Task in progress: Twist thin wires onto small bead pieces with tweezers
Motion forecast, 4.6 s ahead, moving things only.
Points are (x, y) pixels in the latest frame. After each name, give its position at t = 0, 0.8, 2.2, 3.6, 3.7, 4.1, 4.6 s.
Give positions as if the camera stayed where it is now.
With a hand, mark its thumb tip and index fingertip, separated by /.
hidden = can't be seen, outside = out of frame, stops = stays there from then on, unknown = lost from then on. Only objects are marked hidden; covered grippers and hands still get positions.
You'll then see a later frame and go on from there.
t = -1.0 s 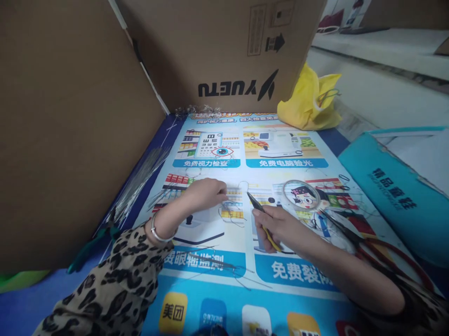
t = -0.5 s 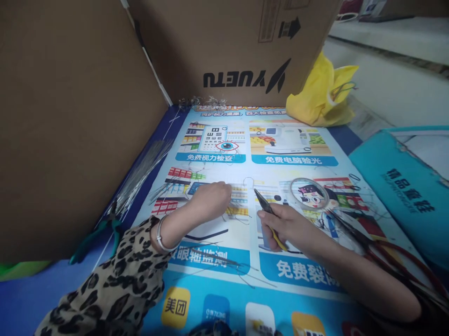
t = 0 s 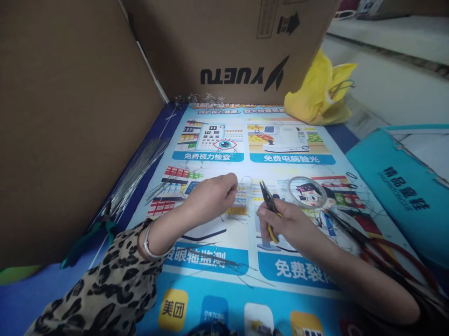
yellow-handled needle-nose pliers: (270, 206) (266, 203) (267, 201) (257, 215) stops
left hand: (232, 190)/(232, 192) (228, 196)/(232, 197) (249, 194)/(248, 199) (244, 187)/(240, 192) stops
right hand: (256, 208)/(262, 220) (252, 208)/(254, 212) (254, 205)/(256, 214) (253, 208)/(252, 227) (252, 209)/(252, 228) (251, 208)/(252, 228) (252, 213)/(256, 232)

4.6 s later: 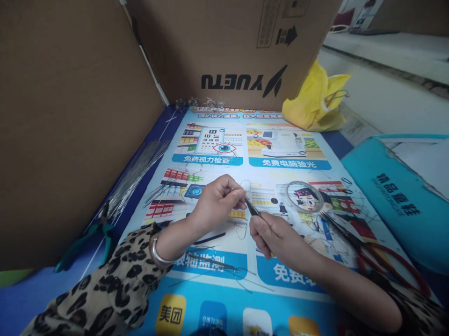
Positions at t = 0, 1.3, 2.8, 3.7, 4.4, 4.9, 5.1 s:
yellow-handled needle-nose pliers: (257, 219) (255, 226) (256, 225) (260, 205) (259, 208) (260, 203) (260, 204)
left hand: (246, 191)/(240, 194) (242, 192)/(244, 202) (244, 194)/(243, 195) (234, 190)/(238, 189) (234, 197)/(241, 191) (238, 190)/(241, 194) (237, 190)/(240, 196)
right hand: (251, 216)/(255, 236) (250, 220)/(253, 243) (248, 226)/(261, 242) (254, 206)/(263, 211) (253, 208)/(261, 217) (256, 204)/(265, 217) (255, 205)/(265, 217)

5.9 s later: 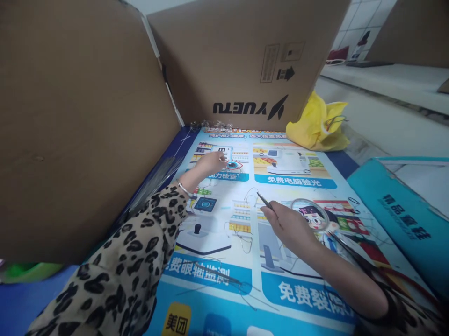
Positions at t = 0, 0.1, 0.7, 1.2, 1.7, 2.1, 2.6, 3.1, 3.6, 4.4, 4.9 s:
yellow-handled needle-nose pliers: (270, 208) (271, 206) (281, 199) (285, 199) (281, 201) (280, 202) (277, 203) (275, 203) (279, 200) (268, 211) (268, 211)
thin looped wire piece: (250, 193) (251, 191) (258, 184) (259, 187) (257, 189) (257, 190) (256, 191) (255, 191) (258, 188) (249, 200) (248, 201)
left hand: (227, 163)/(224, 162) (231, 165)/(227, 160) (235, 176)/(238, 170) (241, 190)/(244, 187) (241, 192)/(242, 190) (241, 197)/(247, 179) (239, 195)/(248, 189) (240, 199)/(248, 193) (230, 180)/(236, 176) (232, 173)/(233, 166) (228, 205)/(231, 202)
right hand: (263, 207)/(268, 217) (264, 206)/(270, 216) (274, 200)/(279, 211) (277, 199)/(282, 205) (274, 202)/(279, 207) (273, 202)/(278, 209) (270, 204)/(275, 211) (269, 204)/(276, 211) (272, 201)/(276, 208) (264, 213)/(271, 219) (264, 214)/(273, 221)

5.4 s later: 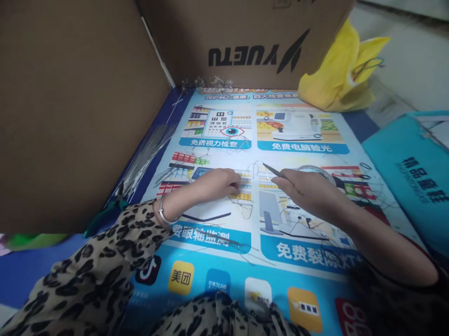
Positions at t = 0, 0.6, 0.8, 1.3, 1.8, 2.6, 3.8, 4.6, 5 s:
yellow-handled needle-nose pliers: (279, 175) (278, 176) (282, 172) (274, 172) (273, 174) (278, 178) (282, 177) (276, 174) (278, 163)
left hand: (237, 191)/(238, 192) (245, 196)/(245, 197) (238, 177)/(236, 179) (238, 162)/(233, 164) (234, 193)/(235, 192) (225, 185)/(226, 187) (195, 149)/(193, 146) (208, 137)/(202, 140) (238, 160)/(232, 163)
right hand: (274, 179)/(283, 187) (273, 178)/(281, 187) (276, 176)/(285, 185) (270, 175)/(280, 182) (271, 178)/(282, 178) (274, 183)/(285, 183) (276, 181)/(287, 184) (274, 177)/(284, 180) (263, 167)/(268, 174)

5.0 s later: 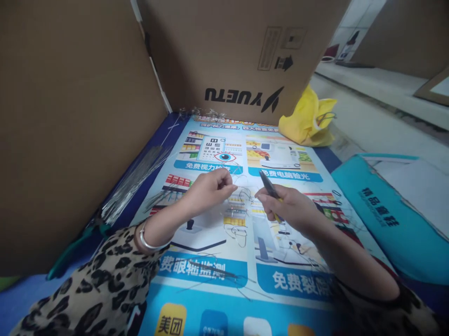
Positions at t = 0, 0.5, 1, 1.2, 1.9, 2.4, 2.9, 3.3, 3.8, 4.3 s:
yellow-handled needle-nose pliers: (271, 191) (275, 191) (272, 190) (272, 193) (262, 192) (260, 192) (266, 188) (256, 188) (267, 190) (255, 191)
thin looped wire piece: (245, 193) (247, 192) (243, 190) (239, 186) (234, 192) (235, 192) (238, 189) (238, 185) (237, 184) (240, 190)
left hand: (235, 187)/(229, 190) (240, 192)/(235, 197) (234, 192)/(232, 197) (220, 174)/(218, 179) (216, 190)/(215, 195) (216, 195)/(215, 199) (221, 194)/(216, 196) (240, 187)/(235, 198) (237, 184)/(235, 191) (241, 187)/(239, 192)
right hand: (258, 195)/(262, 201) (260, 195)/(262, 199) (262, 193)/(264, 200) (266, 194)/(274, 200) (257, 195)/(269, 198) (267, 193)/(270, 196) (270, 192)/(276, 192) (263, 191)/(267, 192) (255, 189)/(257, 193) (237, 203)/(239, 192)

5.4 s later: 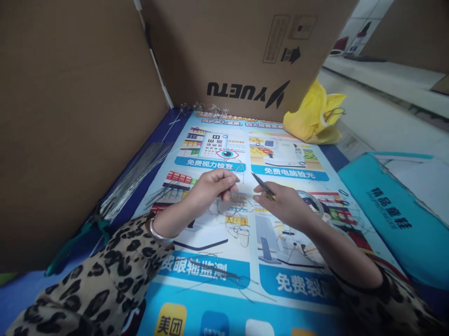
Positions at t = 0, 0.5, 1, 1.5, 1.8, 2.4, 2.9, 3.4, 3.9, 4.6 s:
yellow-handled needle-nose pliers: (267, 190) (260, 195) (257, 198) (257, 196) (256, 199) (253, 198) (252, 199) (253, 198) stops
thin looped wire piece: (239, 182) (242, 188) (241, 188) (241, 187) (240, 189) (232, 192) (231, 194) (232, 191) (234, 190) (236, 193)
left hand: (236, 179)/(237, 183) (242, 188)/(242, 193) (244, 189)/(240, 198) (243, 187)/(240, 195) (244, 193)/(240, 203) (227, 201)/(223, 194) (224, 202)/(220, 200) (223, 195)/(222, 198) (225, 189)/(224, 191) (233, 195)/(230, 198)
right hand: (256, 196)/(256, 195) (252, 198)/(253, 201) (249, 198)/(253, 204) (251, 196)/(257, 203) (248, 199)/(255, 204) (252, 202)/(258, 204) (252, 203)/(258, 204) (251, 200)/(256, 201) (253, 199)/(256, 199) (260, 198)/(261, 200)

